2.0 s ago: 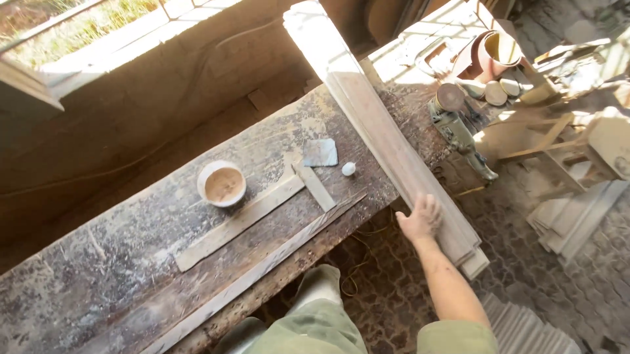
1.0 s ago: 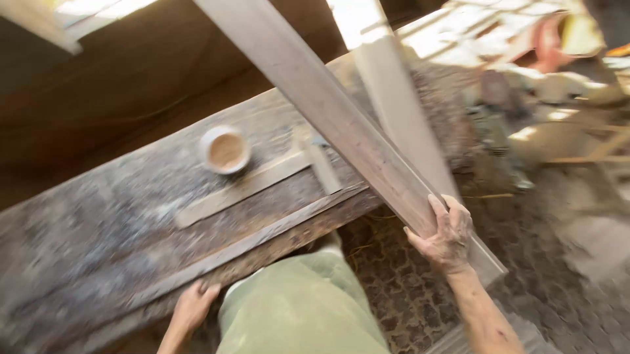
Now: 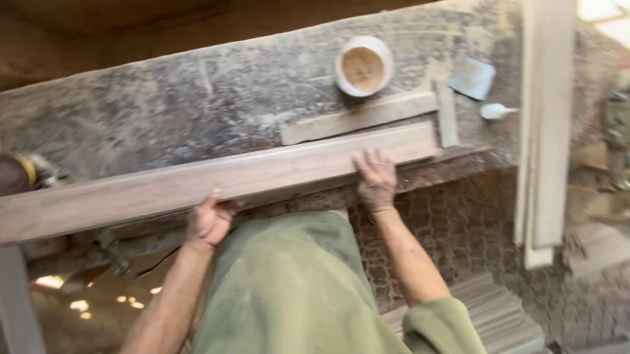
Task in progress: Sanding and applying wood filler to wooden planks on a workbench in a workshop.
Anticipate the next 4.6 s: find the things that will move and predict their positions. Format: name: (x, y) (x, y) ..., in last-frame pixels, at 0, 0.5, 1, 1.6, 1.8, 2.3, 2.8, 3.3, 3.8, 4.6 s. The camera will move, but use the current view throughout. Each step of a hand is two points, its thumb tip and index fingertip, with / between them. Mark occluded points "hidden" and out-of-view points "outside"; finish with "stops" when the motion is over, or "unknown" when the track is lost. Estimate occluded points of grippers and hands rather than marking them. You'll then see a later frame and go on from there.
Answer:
pinkish wooden plank: (212, 182) (266, 180) (256, 179) (250, 179) (232, 186) (207, 134) (342, 151) (253, 174) (317, 177) (284, 169)
angle grinder with sanding disc: (44, 179) (44, 179) (44, 179) (57, 187) (37, 201) (19, 209) (48, 211) (48, 211) (48, 211) (52, 193)
left hand: (215, 196)/(220, 190) (246, 205)/(243, 208) (141, 260)/(119, 271) (91, 267)/(91, 262) (42, 277)/(43, 269) (62, 246)/(43, 229) (176, 199)/(185, 200) (155, 184)/(155, 194) (189, 200)/(175, 192) (35, 274)/(29, 271)
right hand: (364, 166)/(353, 158) (339, 188)/(337, 155) (263, 200)/(240, 165) (247, 205)/(209, 171) (238, 217)/(195, 184) (23, 190)/outside (319, 156)/(346, 153) (300, 185)/(305, 171) (333, 171)/(328, 153) (281, 190)/(256, 160)

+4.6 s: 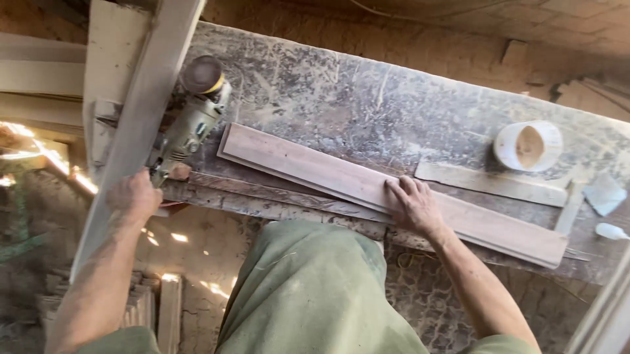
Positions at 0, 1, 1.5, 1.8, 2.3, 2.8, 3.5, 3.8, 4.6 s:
pinkish wooden plank: (384, 193) (344, 184) stops
small white glue bottle: (610, 231) (610, 231) (610, 231) (618, 226) (511, 235) (454, 243) (491, 232) (521, 238) (520, 248)
left hand: (151, 193)/(147, 188) (199, 182)/(185, 196) (389, 221)/(379, 209) (479, 242)/(469, 228) (515, 241)/(512, 230) (463, 247)/(449, 231) (498, 236)/(489, 223) (529, 244)/(519, 232) (527, 253)/(512, 246)
right hand: (393, 216)/(388, 181) (381, 248)/(384, 255) (569, 247)/(589, 252) (604, 223)/(627, 220) (520, 232)/(521, 220) (508, 134)/(516, 145) (558, 233)/(559, 230) (555, 235)/(558, 229) (516, 255)/(549, 234)

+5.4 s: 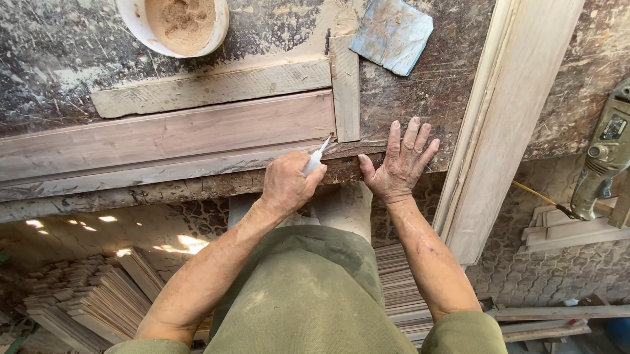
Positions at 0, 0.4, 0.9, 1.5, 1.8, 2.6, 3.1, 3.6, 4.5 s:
small white glue bottle: (313, 162) (308, 163) (236, 198) (188, 187) (230, 190) (242, 175) (239, 155) (234, 147) (234, 145)
light blue sandpaper piece: (392, 34) (392, 34) (392, 34) (392, 34) (392, 34) (373, 23) (390, 32) (371, 109) (290, 169)
left hand: (323, 165)/(306, 175) (319, 165)/(302, 175) (253, 202)/(247, 196) (213, 189)/(202, 179) (251, 191)/(242, 188) (257, 178)/(247, 160) (257, 161)/(247, 143) (255, 151)/(243, 139) (254, 151)/(238, 133)
right hand: (360, 155)/(394, 122) (359, 153)/(395, 122) (211, 24)/(225, 28) (259, 88)/(270, 94) (315, 138)/(318, 133) (348, 45)/outside (366, 63)/outside (366, 111)/(361, 107) (298, 182)/(281, 166)

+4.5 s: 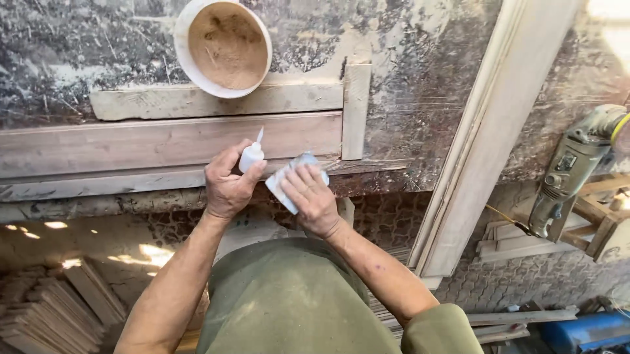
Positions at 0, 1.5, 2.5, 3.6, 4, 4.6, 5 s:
small white glue bottle: (252, 156) (288, 173) (315, 172) (311, 172) (199, 207) outside outside
light blue sandpaper piece: (294, 181) (317, 197) (410, 161) (408, 161) (368, 168) (205, 161) (205, 161)
white tub of sawdust filler: (223, 47) (223, 47) (223, 47) (223, 47) (223, 47) (219, 61) outside
left hand: (269, 163)/(254, 144) (299, 178)/(292, 163) (325, 172)/(312, 176) (318, 180)/(307, 182) (204, 214)/(203, 197) outside/(12, 242) outside
right hand: (303, 195)/(287, 178) (321, 194)/(319, 185) (401, 165)/(411, 150) (393, 178)/(413, 150) (358, 177)/(362, 159) (225, 104)/(245, 98) (48, 105)/(62, 99)

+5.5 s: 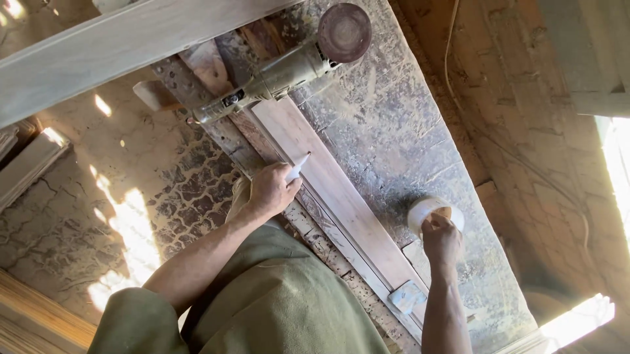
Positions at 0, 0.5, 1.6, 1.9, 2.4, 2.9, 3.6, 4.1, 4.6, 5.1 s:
small white glue bottle: (293, 173) (284, 151) (303, 220) (297, 239) (284, 163) (278, 112) (263, 122) (287, 156) (281, 141) (286, 139)
light blue sandpaper piece: (407, 297) (407, 297) (410, 295) (408, 283) (370, 235) (304, 110) (299, 132) (372, 199) stops
left hand: (297, 180)/(291, 178) (290, 157)/(283, 157) (302, 222)/(297, 211) (297, 240)/(294, 227) (289, 166)/(288, 153) (280, 126)/(281, 112) (269, 137)/(267, 122) (288, 161)/(279, 158) (283, 147)/(272, 147) (287, 149)/(273, 146)
right hand: (428, 222)/(432, 219) (432, 226)/(430, 227) (398, 288)/(416, 298) (403, 279)/(423, 295) (355, 244)/(360, 234) (274, 140)/(286, 122) (295, 156)/(294, 135) (350, 213)/(368, 200) stops

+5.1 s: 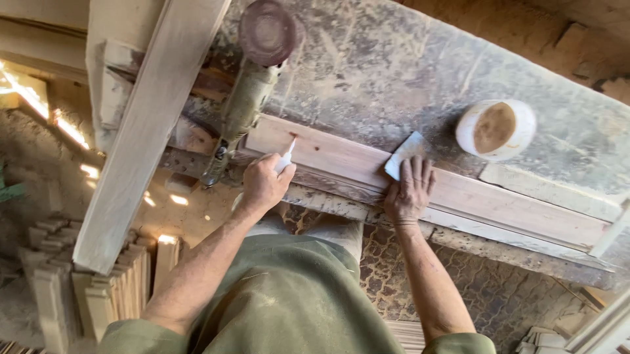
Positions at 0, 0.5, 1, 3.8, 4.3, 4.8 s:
angle grinder with sanding disc: (247, 98) (247, 98) (247, 98) (289, 127) (418, 277) (489, 326)
small white glue bottle: (283, 162) (439, 157) (508, 139) stops
light blue sandpaper piece: (408, 155) (442, 214) (477, 275) outside stops
left hand: (294, 167)/(281, 172) (444, 166)/(446, 151) (491, 159)/(487, 145) (298, 146)/(275, 120) (420, 288)/(412, 257) (500, 343)/(484, 309)
right hand: (397, 180)/(403, 158) (395, 179)/(403, 162) (475, 288)/(477, 274) unknown

